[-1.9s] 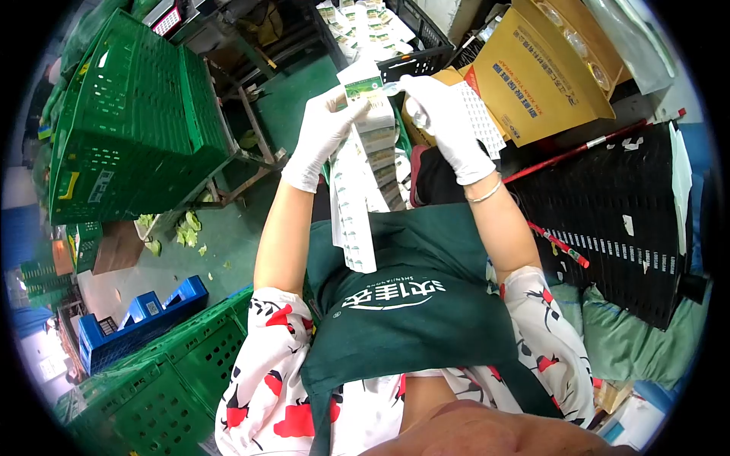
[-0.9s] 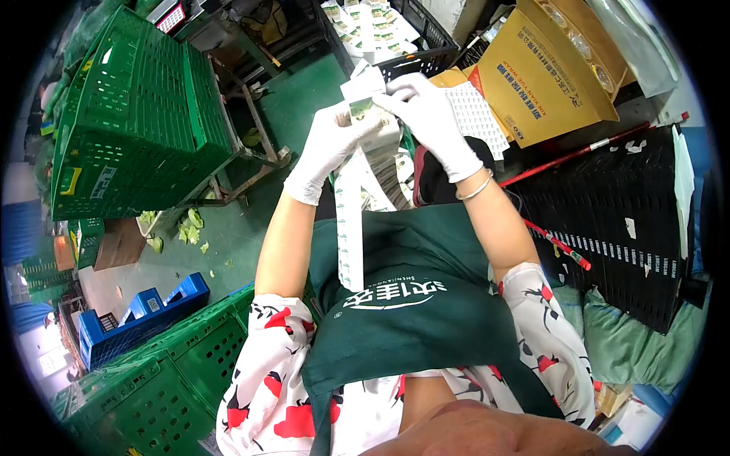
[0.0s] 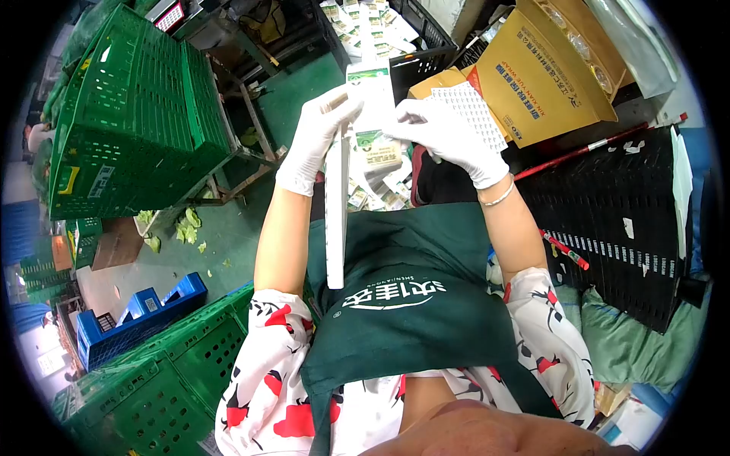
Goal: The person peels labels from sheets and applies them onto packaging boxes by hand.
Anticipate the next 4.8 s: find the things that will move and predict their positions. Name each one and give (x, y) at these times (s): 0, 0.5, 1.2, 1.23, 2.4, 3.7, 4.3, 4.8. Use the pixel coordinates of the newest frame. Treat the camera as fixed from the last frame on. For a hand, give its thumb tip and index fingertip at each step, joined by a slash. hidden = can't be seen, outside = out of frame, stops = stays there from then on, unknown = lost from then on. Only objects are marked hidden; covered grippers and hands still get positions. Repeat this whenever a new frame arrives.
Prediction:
folded white sheet of small green stickers: (335, 207) (346, 218) (382, 192) (382, 190) (354, 214) (358, 147) (374, 144) (370, 136)
long strip of green and white product labels: (372, 105) (386, 113) (358, 80) (359, 80) (375, 108) (303, 80) (294, 70) (281, 62)
left hand: (361, 98)/(366, 90) (380, 120)/(385, 103) (352, 92)/(346, 79) (353, 92)/(347, 78) (372, 113)/(377, 100) (300, 84)/(302, 77) (288, 76)/(291, 67) (278, 69)/(283, 64)
right hand: (391, 137)/(391, 133) (389, 93)/(396, 71) (366, 142)/(368, 129) (367, 139)/(369, 126) (387, 87)/(396, 60) (391, 171)/(401, 140) (426, 135)/(427, 123) (426, 120)/(422, 97)

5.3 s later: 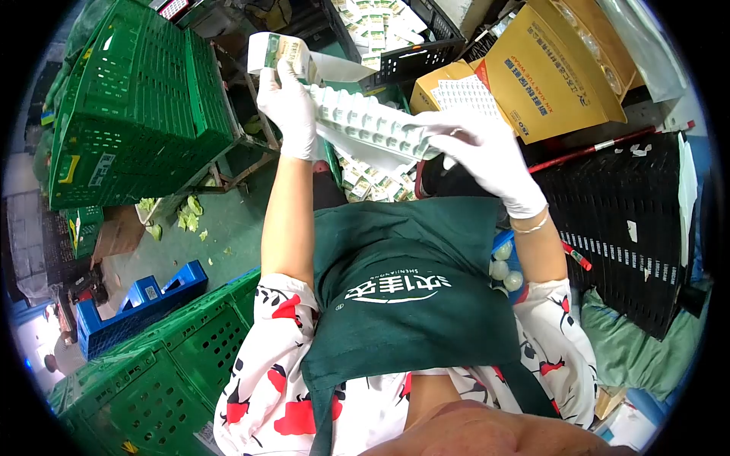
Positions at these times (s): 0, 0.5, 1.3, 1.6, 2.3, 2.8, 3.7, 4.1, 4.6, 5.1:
folded white sheet of small green stickers: (370, 125) (326, 203) (360, 210) (359, 200) (354, 201) (352, 211) (357, 205) (362, 211) (366, 199) (384, 162)
long strip of green and white product labels: (289, 55) (387, 99) (384, 99) (373, 92) (374, 87) (384, 103) (368, 82) (383, 91) (360, 77) (338, 61)
left hand: (283, 61)/(286, 56) (380, 98)/(386, 83) (383, 102)/(385, 94) (374, 91)/(376, 85) (371, 92)/(377, 81) (383, 107)/(388, 96) (366, 93)/(368, 71) (380, 103)/(383, 81) (356, 85)/(358, 68) (336, 67)/(324, 55)
right hand: (438, 135)/(422, 110) (402, 83)/(411, 104) (395, 87)/(400, 92) (413, 87)/(417, 89) (409, 96)/(414, 92) (396, 90)/(404, 87) (421, 82)/(427, 68) (415, 74)/(409, 53) (417, 91)/(423, 75) (397, 148)/(399, 113)

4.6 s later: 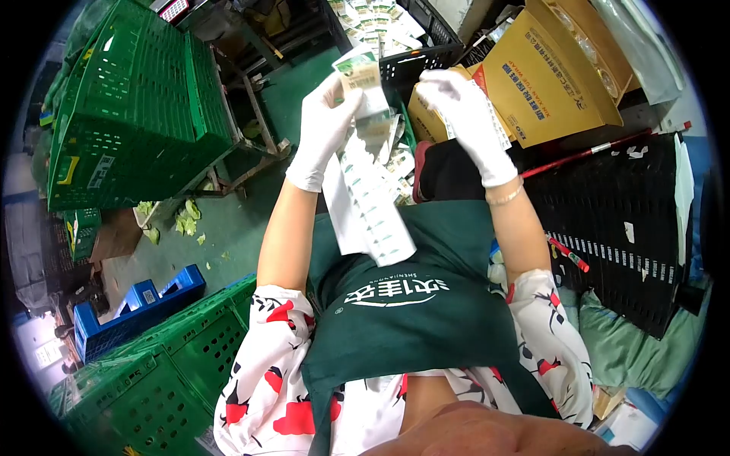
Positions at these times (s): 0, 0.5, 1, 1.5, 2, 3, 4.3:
folded white sheet of small green stickers: (368, 203) (386, 166) (372, 160) (324, 215) (360, 208) (349, 215) (351, 213)
long strip of green and white product labels: (363, 82) (341, 66) (337, 67) (386, 111) (393, 100) (391, 111) (391, 104)
left hand: (359, 90)/(360, 73) (339, 72)/(327, 60) (333, 72)/(326, 65) (381, 111)/(387, 109) (392, 112)/(392, 96) (385, 109)/(391, 100) (387, 108)/(392, 97)
right hand: (419, 96)/(424, 80) (399, 152)/(401, 118) (393, 154)/(378, 132) (399, 100)/(409, 119) (406, 83)/(407, 86) (398, 95)/(406, 91) (398, 78)/(391, 59)

